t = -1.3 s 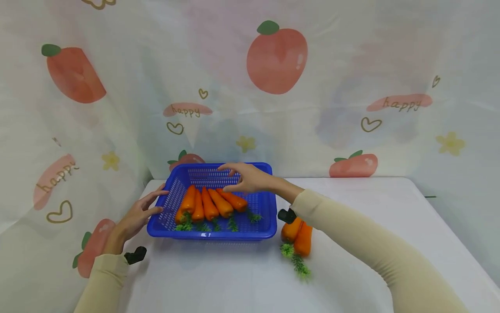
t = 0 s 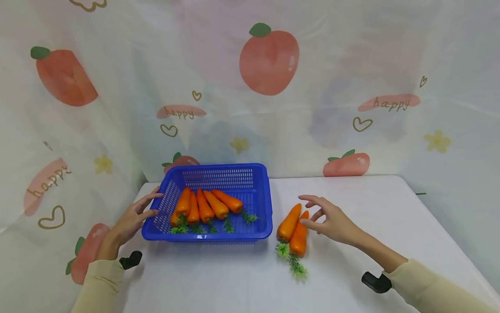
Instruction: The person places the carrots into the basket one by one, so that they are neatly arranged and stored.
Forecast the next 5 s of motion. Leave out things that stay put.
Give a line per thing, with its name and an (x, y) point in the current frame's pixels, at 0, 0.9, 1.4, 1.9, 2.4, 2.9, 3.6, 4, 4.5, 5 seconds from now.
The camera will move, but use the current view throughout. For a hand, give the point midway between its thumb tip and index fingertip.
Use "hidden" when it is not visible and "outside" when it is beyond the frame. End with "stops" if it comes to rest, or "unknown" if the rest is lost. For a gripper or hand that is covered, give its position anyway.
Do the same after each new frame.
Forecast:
orange carrot with green leaves: (299, 237) (299, 237) (306, 237) (307, 237) (312, 231) (317, 194) (299, 181) (263, 179) (227, 182) (207, 186)
right hand: (308, 211) (304, 227) (305, 229) (306, 230) (311, 223) (319, 188) (300, 175) (263, 174) (227, 178) (209, 182)

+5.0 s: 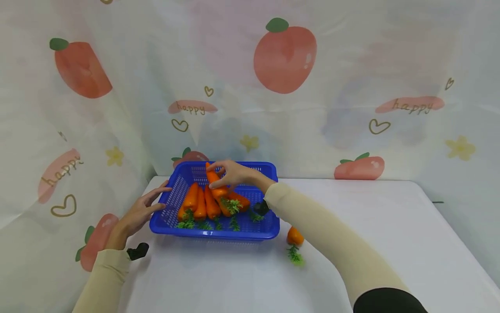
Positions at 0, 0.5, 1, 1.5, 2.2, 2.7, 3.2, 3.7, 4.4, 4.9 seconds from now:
orange carrot with green leaves: (216, 183) (209, 192) (206, 197) stops
right hand: (217, 179) (210, 187) (207, 191) (206, 192) (207, 190) (227, 184) (267, 180) (294, 188) (308, 202) (311, 210)

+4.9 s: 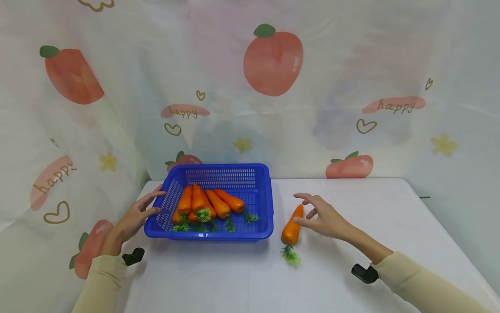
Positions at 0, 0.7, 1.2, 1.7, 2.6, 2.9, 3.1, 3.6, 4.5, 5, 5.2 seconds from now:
orange carrot with green leaves: (293, 226) (293, 227) (292, 227) (291, 226) (291, 228) (294, 224) (297, 219) (302, 210) (279, 186) (244, 181) (235, 183)
right hand: (303, 208) (300, 216) (299, 217) (295, 218) (294, 220) (296, 218) (299, 213) (304, 205) (280, 181) (245, 175) (236, 178)

